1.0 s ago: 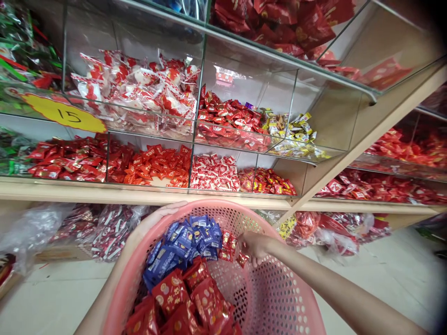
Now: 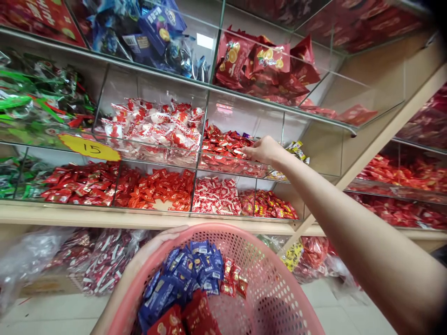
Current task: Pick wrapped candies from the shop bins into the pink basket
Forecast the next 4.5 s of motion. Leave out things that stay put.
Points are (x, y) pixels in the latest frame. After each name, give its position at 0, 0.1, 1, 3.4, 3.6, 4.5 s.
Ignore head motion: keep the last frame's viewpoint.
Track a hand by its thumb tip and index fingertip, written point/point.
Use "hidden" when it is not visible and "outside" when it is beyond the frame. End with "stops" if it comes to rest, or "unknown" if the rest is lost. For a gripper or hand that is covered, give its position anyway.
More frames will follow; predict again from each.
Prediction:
pink plastic basket: (217, 300) (216, 301) (219, 315) (209, 278) (214, 298) outside
small red wrapped candy: hidden hidden hidden (245, 135) (257, 126) (228, 266)
right hand: (243, 150)/(250, 154) (239, 152)/(246, 154) (269, 139)/(272, 148) (244, 141)/(241, 133) (258, 134)/(260, 121) (236, 262)/(226, 264)

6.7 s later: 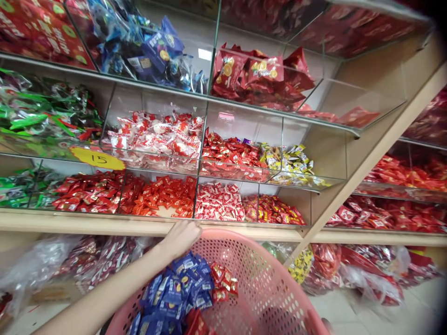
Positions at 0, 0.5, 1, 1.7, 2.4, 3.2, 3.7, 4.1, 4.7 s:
pink plastic basket: (218, 302) (217, 293) (216, 277) (216, 283) (212, 314) (212, 312) (214, 289) (213, 283) (212, 307)
small red wrapped candy: hidden hidden hidden (236, 151) (228, 265) (232, 276) hidden hidden hidden
small red wrapped candy: hidden hidden hidden hidden hidden hidden hidden (249, 151) (229, 219)
left hand: (204, 233)/(202, 240) (206, 240)/(221, 242) (196, 235)/(220, 236) stops

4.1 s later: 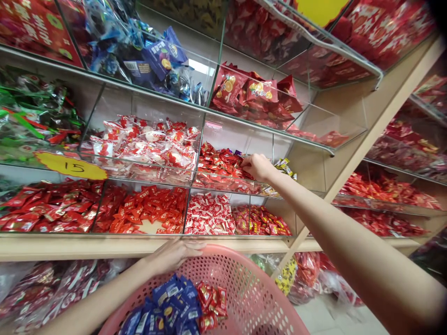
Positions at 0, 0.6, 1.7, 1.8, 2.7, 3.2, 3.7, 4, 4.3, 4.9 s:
pink plastic basket: (206, 312) outside (207, 323) (207, 321) outside outside outside (206, 329) (206, 321) (207, 312)
small red wrapped candy: (242, 165) (226, 236) hidden hidden hidden hidden hidden hidden hidden hidden
small red wrapped candy: hidden hidden hidden hidden (247, 201) (228, 287) (221, 291) hidden hidden hidden
right hand: (246, 169)/(242, 171) (236, 235)/(234, 238) (229, 214)/(225, 219) (248, 176)/(242, 179) (251, 205)/(248, 196) (230, 289)/(232, 289) (220, 287)/(227, 286) (222, 275)/(228, 281) (246, 182)/(249, 195) (231, 167)/(220, 158)

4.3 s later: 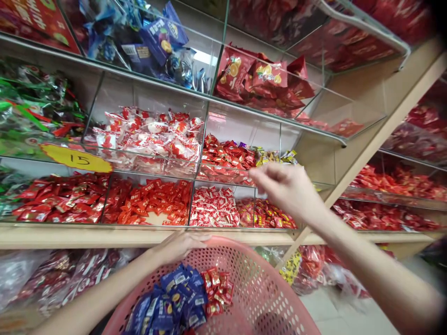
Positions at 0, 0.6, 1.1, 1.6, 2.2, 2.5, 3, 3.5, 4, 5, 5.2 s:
pink plastic basket: (211, 307) (212, 299) (211, 285) (213, 286) (214, 291) (213, 295) outside outside outside (213, 317) (213, 326)
small red wrapped candy: hidden hidden hidden hidden hidden (220, 159) (251, 195) (234, 306) (227, 286) hidden hidden
right hand: (251, 173)/(254, 186) (235, 159)/(223, 150) (226, 138)/(221, 134) (214, 147)/(210, 147) (235, 155)/(226, 149) (220, 161)/(217, 160) (258, 194)/(248, 195) (232, 298)/(236, 298) (227, 271)/(235, 271) (247, 158)/(251, 157) (243, 161)/(248, 162)

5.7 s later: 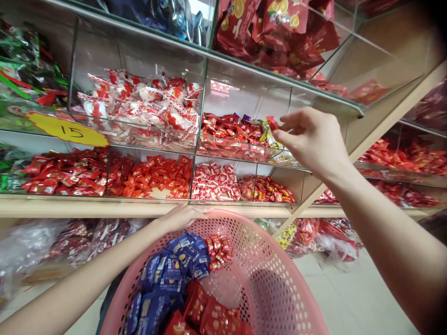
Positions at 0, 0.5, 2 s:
small red wrapped candy: (272, 125) (215, 242) hidden
right hand: (275, 134)/(278, 127) (218, 245)/(216, 241) (248, 142)/(258, 140)

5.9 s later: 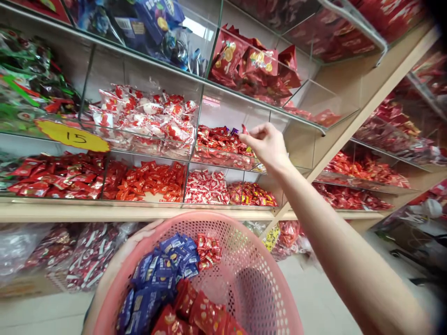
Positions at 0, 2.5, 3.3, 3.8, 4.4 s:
small red wrapped candy: hidden (225, 239) (230, 253) (222, 247) (218, 243)
right hand: (240, 141)/(247, 140) (231, 234)/(230, 239) (233, 248)/(233, 250) (226, 242)/(229, 246) (221, 238)/(224, 242)

